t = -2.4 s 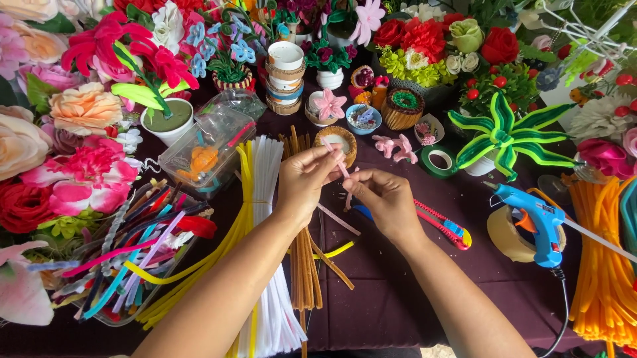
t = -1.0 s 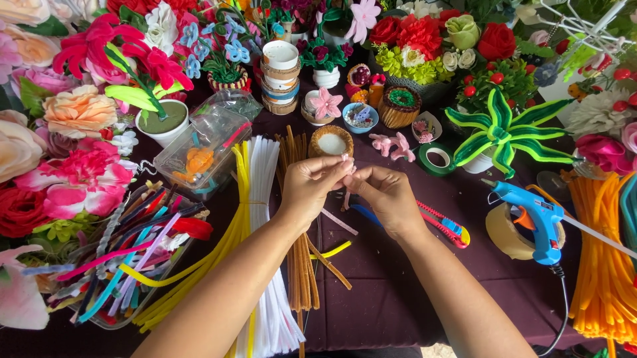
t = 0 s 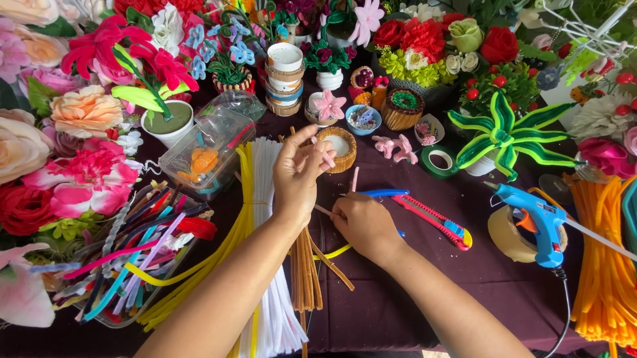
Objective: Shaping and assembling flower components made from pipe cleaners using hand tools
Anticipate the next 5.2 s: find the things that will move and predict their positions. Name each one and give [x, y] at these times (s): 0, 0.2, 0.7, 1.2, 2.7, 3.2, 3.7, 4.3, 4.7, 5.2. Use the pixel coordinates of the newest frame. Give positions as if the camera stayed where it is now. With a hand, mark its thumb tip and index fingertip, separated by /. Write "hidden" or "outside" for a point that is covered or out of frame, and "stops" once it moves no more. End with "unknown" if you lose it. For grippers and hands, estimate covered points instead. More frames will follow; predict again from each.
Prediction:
pink pipe cleaner bundle: [323, 152] [316, 159] [329, 150] [337, 141] [344, 154] [333, 163] [344, 153] [330, 151] [343, 164] [350, 170]
short pink pipe cleaner: [324, 211] [356, 187] [346, 178] [345, 177] hidden hidden hidden hidden hidden hidden
left hand: [323, 147]/[319, 130] [312, 148]/[322, 134] [339, 146]/[337, 142] [348, 143]/[348, 140] [343, 150]/[348, 144] [334, 152]/[336, 136] [353, 155]/[352, 147] [323, 138]/[321, 132] [335, 145]/[337, 140] [350, 156]/[350, 145]
right hand: [335, 215]/[338, 216] [361, 189]/[350, 185] [348, 163]/[341, 163] [343, 171]/[342, 169] [347, 164]/[344, 177] [357, 185]/[360, 177] [353, 172]/[362, 168] [348, 175]/[349, 185] [352, 170]/[351, 157] [349, 177]/[346, 175]

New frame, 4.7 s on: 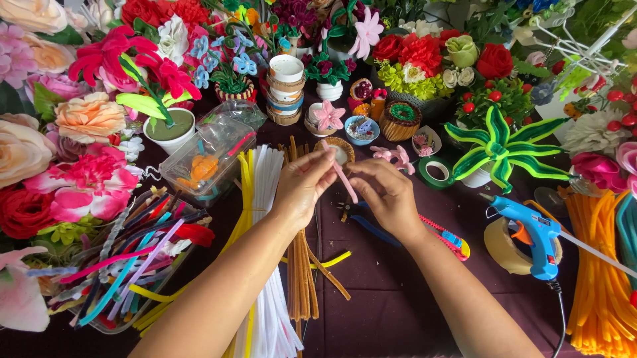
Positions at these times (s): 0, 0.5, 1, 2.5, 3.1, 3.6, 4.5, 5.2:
pink pipe cleaner bundle: [340, 174] [347, 180] [348, 169] [343, 170] [361, 165] [355, 176] [343, 170] [352, 173]
left hand: [333, 155]/[334, 150] [347, 166]/[347, 155] [351, 172]/[351, 159] [342, 162]/[342, 155] [342, 168]/[348, 150] [349, 168]/[348, 161] [339, 163]/[339, 136] [345, 174]/[341, 148]
right hand: [349, 180]/[348, 167] [346, 187]/[343, 184] [346, 182]/[349, 184] [343, 177]/[341, 181] [359, 176]/[360, 173] [352, 181]/[352, 177] [358, 187]/[357, 180] [348, 177]/[351, 174]

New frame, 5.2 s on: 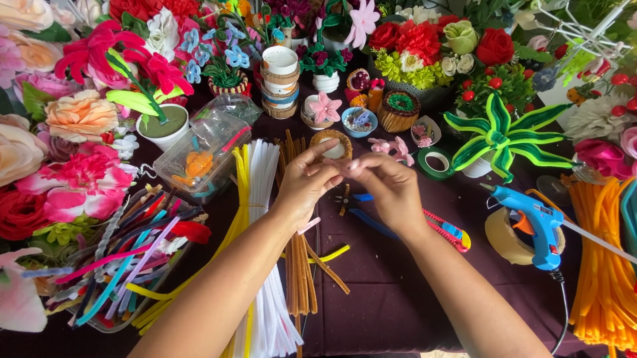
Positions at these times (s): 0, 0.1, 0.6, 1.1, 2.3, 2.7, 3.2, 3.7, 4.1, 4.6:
pink pipe cleaner bundle: [348, 166] [357, 164] [313, 222] [354, 168] [357, 168] [359, 168] [356, 171] [343, 168] [344, 172] [343, 174]
folded pink pipe cleaner: [309, 226] [309, 226] [305, 227] [363, 200] hidden hidden hidden hidden hidden hidden
left hand: [342, 167]/[338, 140] [342, 166]/[337, 137] [309, 143]/[304, 125] [357, 167]/[355, 158] [348, 178]/[351, 155] [356, 175]/[353, 160] [351, 180]/[347, 166] [333, 163]/[323, 152] [335, 163]/[322, 154] [343, 166]/[330, 157]
right hand: [344, 170]/[347, 167] [360, 161]/[360, 161] [314, 225]/[311, 223] [348, 177]/[345, 177] [348, 167]/[348, 175] [349, 167]/[350, 174] [349, 171]/[349, 177] [345, 177]/[343, 177] [342, 177]/[343, 179] [345, 181]/[342, 167]

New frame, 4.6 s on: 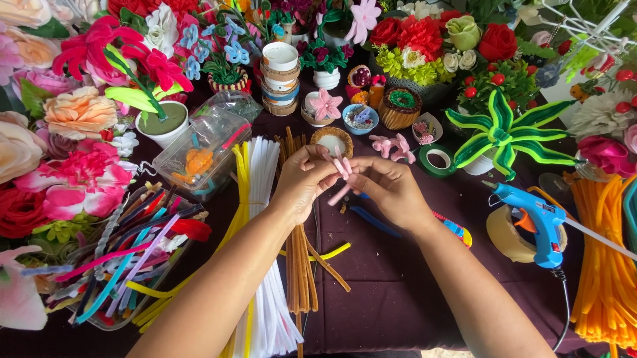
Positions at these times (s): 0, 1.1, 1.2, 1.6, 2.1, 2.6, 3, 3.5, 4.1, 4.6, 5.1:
pink pipe cleaner bundle: [343, 171] [353, 170] [351, 171] [347, 171] [357, 174] [358, 180] [363, 176] [367, 167] [354, 175] [365, 187] [366, 182]
left hand: [344, 164]/[330, 154] [347, 165]/[349, 153] [347, 164]/[350, 157] [330, 151]/[334, 158] [361, 175]/[365, 178] [365, 186]/[368, 185] [367, 186]/[369, 181] [363, 177]/[368, 178] [352, 171]/[360, 182] [359, 188]/[366, 199] [367, 194]/[368, 200]
right hand: [345, 179]/[343, 165] [358, 162]/[359, 159] [356, 164]/[358, 162] [347, 171]/[346, 167] [357, 161]/[363, 169] [359, 165]/[362, 173] [365, 153]/[369, 164] [364, 151]/[368, 160] [364, 171]/[361, 163] [368, 185]/[359, 179] [367, 187]/[368, 185]

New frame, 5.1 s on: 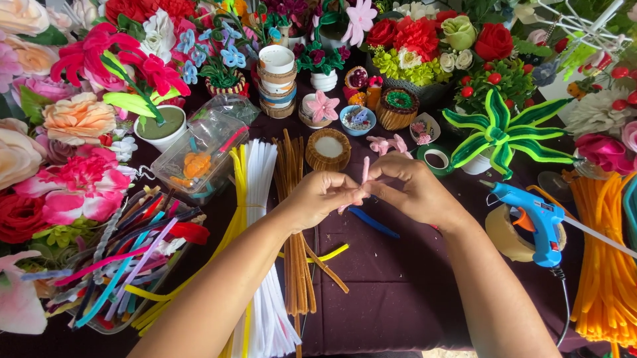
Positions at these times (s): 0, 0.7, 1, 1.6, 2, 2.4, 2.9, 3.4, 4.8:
pink pipe cleaner bundle: [362, 183] [362, 178] [366, 197] [363, 190] [356, 183] [352, 167] [360, 180] [352, 190] [350, 171]
left hand: [364, 195]/[365, 201] [359, 183]/[365, 191] [363, 196]/[368, 204] [361, 187]/[365, 198] [361, 189]/[363, 195] [351, 176]/[351, 183] [355, 182]/[355, 178] [357, 182]/[355, 178] [351, 172]/[354, 162]
right hand: [364, 188]/[365, 186] [382, 163]/[376, 150] [370, 189]/[360, 182] [368, 186]/[363, 182] [361, 183]/[363, 180] [356, 175]/[357, 174] [367, 178]/[369, 177] [359, 175]/[352, 174] [357, 171]/[357, 168]

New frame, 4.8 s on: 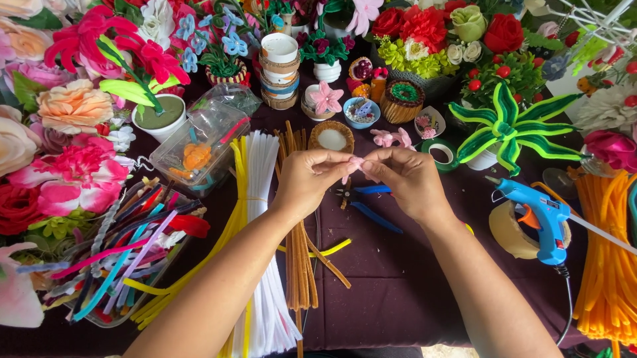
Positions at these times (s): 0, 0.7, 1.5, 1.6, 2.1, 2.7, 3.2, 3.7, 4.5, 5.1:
right hand: [361, 165]/[362, 161] [354, 166]/[350, 161] [358, 163]/[362, 148] [361, 161]/[364, 153] [360, 159]/[365, 157] [360, 159]/[364, 160] [355, 159]/[359, 163] [365, 154]/[362, 159] [359, 159]/[361, 154] [358, 161]/[360, 148]

